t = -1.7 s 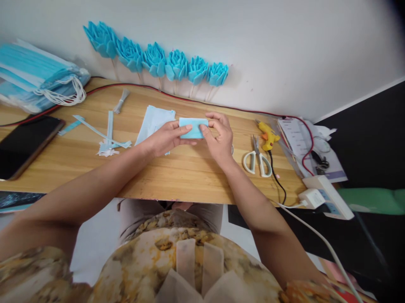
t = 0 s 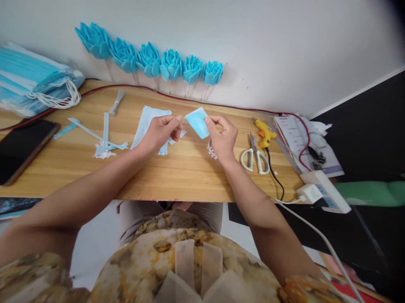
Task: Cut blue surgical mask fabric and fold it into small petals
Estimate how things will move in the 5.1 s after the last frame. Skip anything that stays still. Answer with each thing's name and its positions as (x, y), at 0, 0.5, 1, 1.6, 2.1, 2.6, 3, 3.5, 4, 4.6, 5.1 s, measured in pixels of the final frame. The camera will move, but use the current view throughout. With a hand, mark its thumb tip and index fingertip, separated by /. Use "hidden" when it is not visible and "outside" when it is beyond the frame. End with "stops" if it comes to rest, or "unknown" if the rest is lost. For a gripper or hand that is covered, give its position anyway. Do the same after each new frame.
small blue mask fabric piece: (198, 123) (186, 123) (189, 127) (190, 127) (191, 130) (192, 128) (192, 129) (193, 133) (198, 128) (192, 132) (187, 124)
left hand: (187, 116)/(182, 131) (189, 122)/(186, 131) (195, 130)/(188, 133) (194, 128)/(181, 138) (191, 126)/(183, 132) (188, 124)/(182, 134) (191, 126)/(182, 135) (192, 130)/(186, 137) (193, 132)/(187, 134) (189, 129)/(180, 138) (187, 118)/(183, 126)
right hand: (205, 118)/(203, 123) (194, 126)/(191, 121) (190, 130)/(189, 117) (193, 128)/(192, 114) (190, 130)/(191, 114) (190, 130)/(192, 113) (189, 131)/(192, 113) (188, 132)/(190, 122) (195, 125)/(198, 128) (191, 132)/(194, 127) (195, 130)/(193, 113)

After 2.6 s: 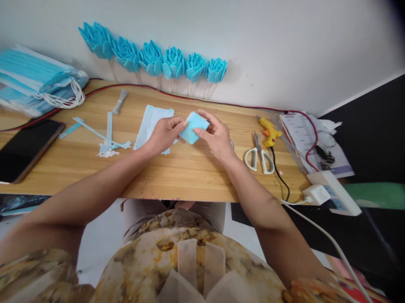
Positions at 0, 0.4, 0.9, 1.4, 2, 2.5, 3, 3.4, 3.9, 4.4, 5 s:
small blue mask fabric piece: (194, 127) (195, 128) (196, 132) (200, 127) (194, 131) (189, 123) (184, 122) (178, 113) (174, 111) (170, 108) (168, 106)
white-handled scissors: (258, 151) (258, 151) (258, 151) (258, 151) (258, 151) (258, 151) (258, 151) (260, 149) (258, 150) (238, 126) (201, 139)
left hand: (190, 123)/(184, 133) (193, 125)/(185, 134) (194, 129)/(188, 136) (195, 131)/(190, 133) (191, 128)/(183, 137) (189, 117)/(185, 125) (188, 123)/(185, 122) (183, 115)/(178, 114) (178, 113)/(175, 114) (174, 108)/(168, 110) (170, 107)/(164, 109)
right hand: (192, 129)/(195, 112) (191, 130)/(194, 112) (191, 131)/(192, 121) (197, 124)/(200, 127) (193, 131)/(196, 126) (197, 130)/(196, 112) (200, 128)/(194, 114) (256, 152)/(257, 143) (255, 159)/(260, 150) (246, 126)/(224, 127) (211, 136)/(192, 145)

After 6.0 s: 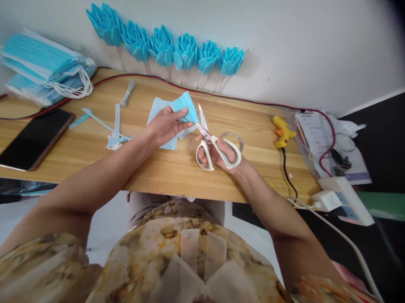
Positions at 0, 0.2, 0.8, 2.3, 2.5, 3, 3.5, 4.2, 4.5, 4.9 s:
small blue mask fabric piece: (185, 108) (184, 106) (183, 107) (180, 103) (181, 104) (180, 102) (182, 104) (181, 106) (180, 104) (158, 91)
left hand: (192, 107)/(188, 109) (189, 107)/(187, 108) (187, 108)/(185, 108) (192, 109)/(182, 109) (193, 110)/(185, 110) (192, 108)/(184, 107) (194, 109)/(186, 109) (193, 107)/(185, 110) (192, 104)/(184, 108) (174, 90)/(168, 94)
right hand: (218, 135)/(195, 142) (214, 130)/(194, 139) (216, 128)/(193, 138) (217, 122)/(190, 138) (218, 122)/(190, 138) (219, 121)/(192, 138) (221, 124)/(192, 139) (213, 133)/(193, 140) (218, 127)/(190, 141) (220, 128)/(187, 147)

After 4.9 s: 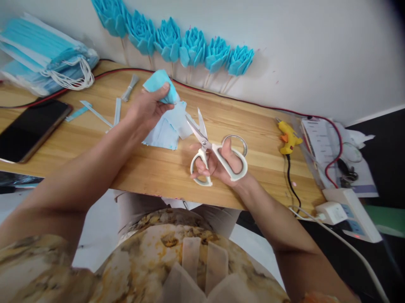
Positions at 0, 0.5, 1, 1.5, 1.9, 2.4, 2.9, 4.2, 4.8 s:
small blue mask fabric piece: (161, 87) (175, 96) (179, 100) (188, 108) (190, 111) (191, 111) (192, 110) (191, 110) (187, 111)
white-handled scissors: (207, 146) (210, 141) (209, 141) (210, 140) (210, 139) stops
left hand: (178, 87)/(172, 91) (182, 90)/(181, 93) (189, 94)/(186, 101) (203, 113)/(200, 107) (204, 117)/(202, 109) (205, 122)/(204, 107) (203, 117)/(196, 115) (202, 116)/(197, 115) (200, 107)/(192, 115)
right hand: (225, 130)/(188, 148) (227, 128)/(192, 148) (223, 132)/(191, 148) (222, 136)/(192, 142) (223, 137)/(192, 139) (221, 137)/(193, 142) (224, 134)/(205, 139) (220, 138)/(204, 140) (222, 134)/(201, 140)

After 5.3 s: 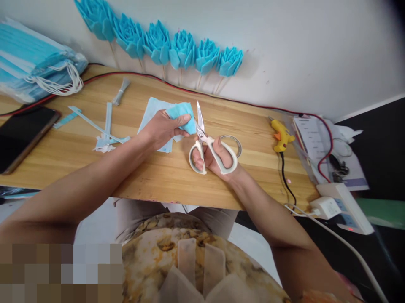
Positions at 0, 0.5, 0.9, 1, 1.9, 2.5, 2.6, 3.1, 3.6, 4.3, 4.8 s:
small blue mask fabric piece: (182, 116) (181, 115) (180, 115) (179, 114) (173, 106) stops
left hand: (197, 114)/(189, 122) (194, 112)/(187, 118) (195, 112)/(187, 118) (193, 108)/(186, 117) (179, 95)/(178, 107) (168, 87)/(176, 103) (169, 87)/(177, 104) (181, 99)/(179, 108) (179, 96)/(177, 107) (177, 91)/(179, 108) (173, 90)/(174, 106)
right hand: (215, 135)/(194, 141) (214, 135)/(196, 140) (211, 140)/(196, 142) (212, 139)/(195, 142) (214, 138)/(194, 144) (211, 141)/(194, 146) (211, 142)/(194, 147) (214, 141)/(194, 145) (215, 139)/(196, 144) (210, 145)/(193, 148) (212, 143)/(195, 145)

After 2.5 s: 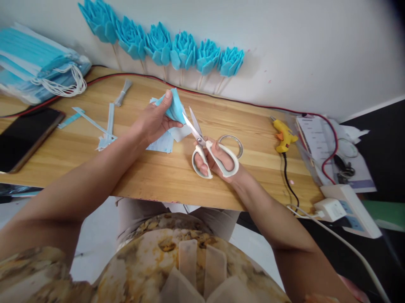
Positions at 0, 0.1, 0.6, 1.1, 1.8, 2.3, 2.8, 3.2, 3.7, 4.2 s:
left hand: (169, 87)/(177, 104) (170, 88)/(178, 104) (182, 99)/(179, 108) (180, 97)/(178, 107) (178, 91)/(180, 109) (174, 91)/(175, 106) (177, 93)/(179, 107) (186, 101)/(184, 112) (180, 100)/(184, 107) (173, 98)/(178, 101)

